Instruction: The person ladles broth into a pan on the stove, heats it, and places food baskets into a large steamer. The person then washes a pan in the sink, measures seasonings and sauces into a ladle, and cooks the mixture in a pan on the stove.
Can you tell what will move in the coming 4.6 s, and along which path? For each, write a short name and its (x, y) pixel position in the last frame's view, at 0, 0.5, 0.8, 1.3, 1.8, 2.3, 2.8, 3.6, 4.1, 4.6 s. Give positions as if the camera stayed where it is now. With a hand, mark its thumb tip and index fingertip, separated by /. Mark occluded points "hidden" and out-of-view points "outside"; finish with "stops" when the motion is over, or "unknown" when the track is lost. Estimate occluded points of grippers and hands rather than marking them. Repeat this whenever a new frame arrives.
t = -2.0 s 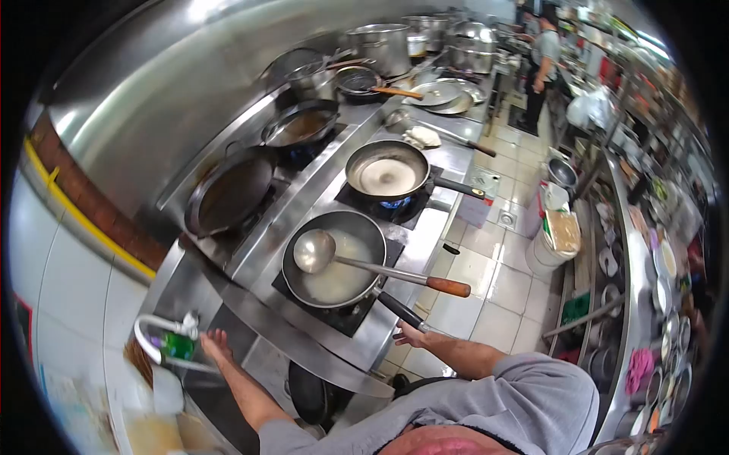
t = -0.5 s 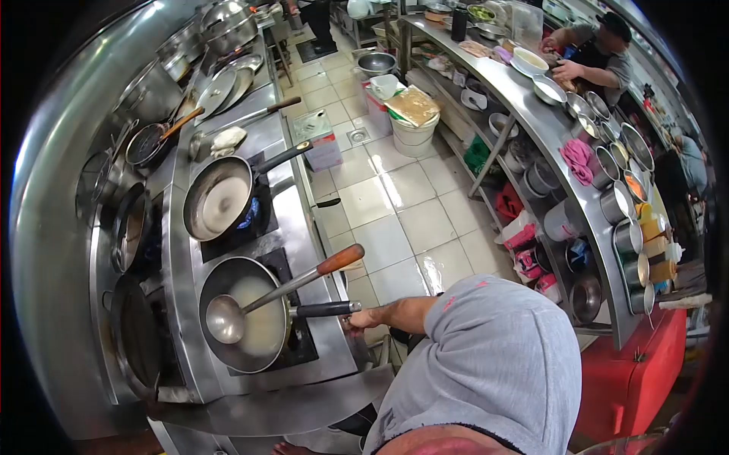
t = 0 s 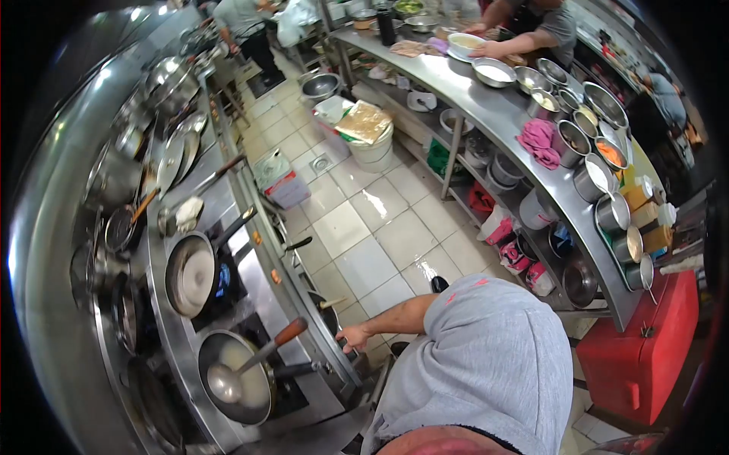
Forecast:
bamboo basket of dumplings: hidden (449, 31) (449, 31) (449, 31) (449, 31) (450, 28) (456, 24) (304, 56) (223, 83) (202, 90)
bamboo basket of meat pieces: hidden (512, 60) (512, 60) (512, 60) (512, 60) (510, 58) (494, 20) (328, 7) (271, 28) (244, 36)

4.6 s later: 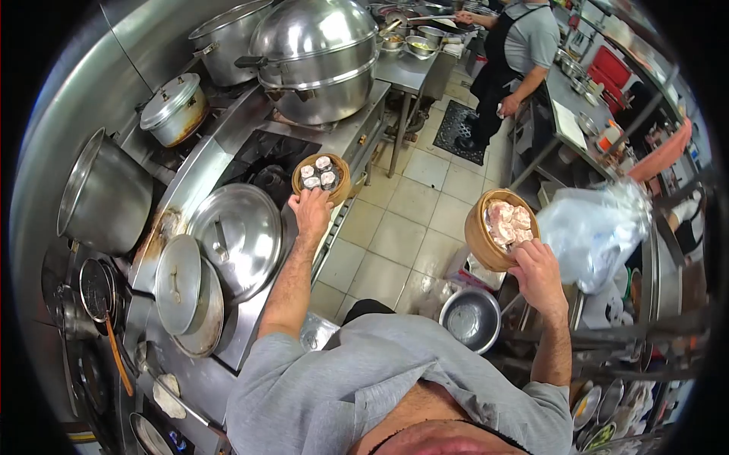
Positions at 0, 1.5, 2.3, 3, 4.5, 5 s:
bamboo basket of dumplings: (321, 180) (322, 134) (322, 134) (322, 134) hidden (346, 114)
bamboo basket of meat pieces: (502, 229) (439, 43) (402, 2) (341, 14) (346, 1) (346, 1)
domed steel steamer lid: (310, 34) (310, 24) (254, 17) (256, 19) hidden (260, 22)
left hand: (331, 204)/(329, 196) outside outside outside unknown
right hand: (515, 272)/(516, 258) (456, 59)/(454, 53) (419, 14)/(415, 8) (353, 20)/(345, 19) unknown

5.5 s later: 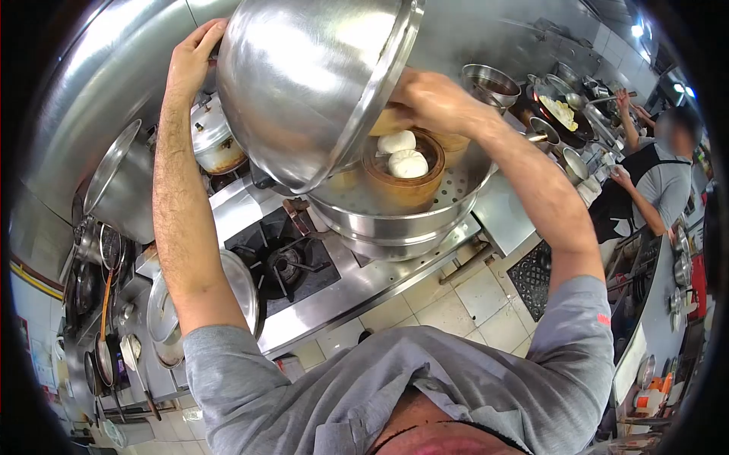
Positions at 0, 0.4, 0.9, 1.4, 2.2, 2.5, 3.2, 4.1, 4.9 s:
domed steel steamer lid: (316, 85) (319, 87) (321, 90) (408, 122) (385, 140) (385, 140) hidden hidden hidden
left hand: (223, 24)/(225, 22) (222, 24)/(224, 23) (225, 22)/(226, 21) (392, 29)/(383, 25) (323, 377)/(310, 369) (319, 437)/(313, 434) outside outside outside
right hand: (404, 113)/(394, 101) (345, 136)/(334, 123) (375, 124)/(370, 108) (553, 255)/(552, 250) (412, 323)/(406, 313) (310, 385)/(302, 376) (231, 451)/(228, 448) outside outside

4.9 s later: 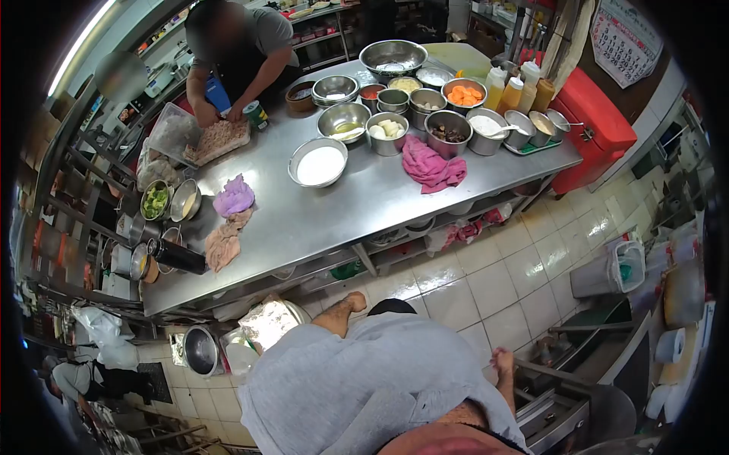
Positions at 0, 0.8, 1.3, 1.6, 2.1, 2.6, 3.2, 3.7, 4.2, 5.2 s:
small steel bowl: hidden hidden hidden (620, 360) (620, 360) (620, 360) (620, 360) (613, 360) (610, 403) (602, 407)
left hand: (364, 306)/(361, 306) (476, 244)/(474, 244) (491, 238)/(487, 238) (523, 245)/(519, 244) (577, 265)/(575, 266) (597, 270)/(595, 271) (609, 290)/(607, 289) (601, 275)/(598, 271) (607, 295)/(606, 289) (603, 319)/(600, 319)
right hand: (495, 350)/(492, 350) (527, 332)/(523, 334) (536, 311)/(537, 314) (564, 328)/(564, 331) (632, 348)/(636, 353) (603, 393)/(601, 397) (589, 405)/(587, 411) (600, 366)/(597, 370) (603, 404)/(598, 405) (615, 346)/(612, 347)

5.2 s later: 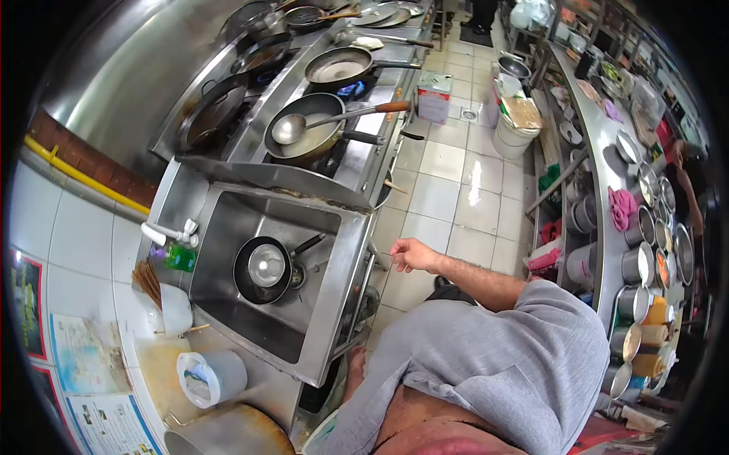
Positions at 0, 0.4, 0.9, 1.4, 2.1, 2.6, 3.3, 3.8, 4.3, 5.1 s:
purple cloth: (613, 111) (613, 111) (613, 111) (613, 111) (613, 111) (613, 111) (613, 111) (614, 106) (634, 124) (627, 119)
beige rag: (590, 91) (590, 91) (590, 91) (590, 91) (590, 91) (590, 91) (590, 91) (590, 91) (590, 91) (511, 69)
left hand: (360, 348)/(361, 348) (388, 317)/(387, 318) (437, 260)/(434, 261) (453, 211)/(450, 213) (470, 152)/(466, 153) (504, 136)/(499, 138) (508, 114)/(504, 116) (565, 64)/(563, 63) (595, 80)/(598, 72) (515, 60)/(514, 58)
right hand: (392, 259)/(391, 258) (444, 240)/(443, 237) (527, 206)/(527, 204) (544, 180)/(544, 180) (568, 130)/(572, 127) (589, 115)/(591, 112) (594, 97)/(603, 97) (598, 91)/(610, 97) (625, 116)/(633, 123) (585, 74)/(597, 77)

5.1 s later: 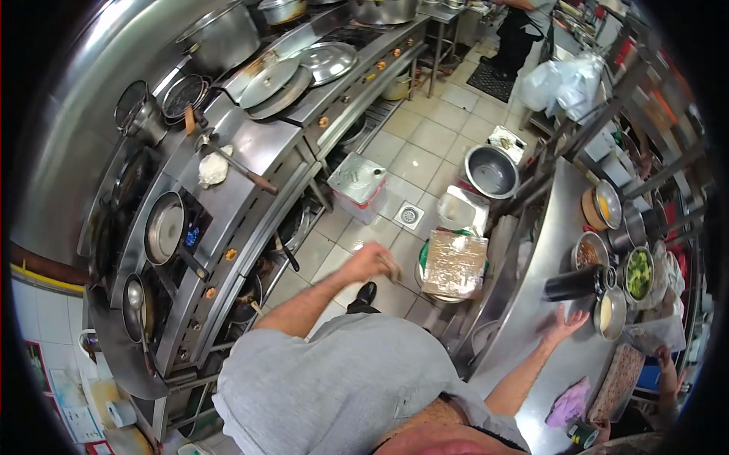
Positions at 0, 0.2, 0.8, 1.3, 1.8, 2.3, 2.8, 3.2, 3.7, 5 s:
beige rag: (387, 267) (306, 176) (255, 143) stops
black thermos flask: (579, 283) (580, 285) (569, 285) (537, 278) (523, 303) (490, 338) (480, 362) (501, 389) (514, 401) (516, 358)
left hand: (386, 269)/(391, 259) (300, 182)/(297, 171) (339, 239)/(339, 224) (334, 261)/(331, 258) (368, 256)/(365, 250) (346, 262)/(345, 258) (364, 257)/(362, 254) (357, 262)/(353, 256) stops
right hand: (562, 306)/(587, 312) (560, 282)/(582, 287) (547, 277)/(565, 289) (494, 276)/(524, 271) (479, 291)/(548, 265) (480, 303)/(577, 294) (493, 310)/(584, 317) (549, 317)/(613, 349) (568, 324)/(631, 367) (500, 319)/(576, 325)

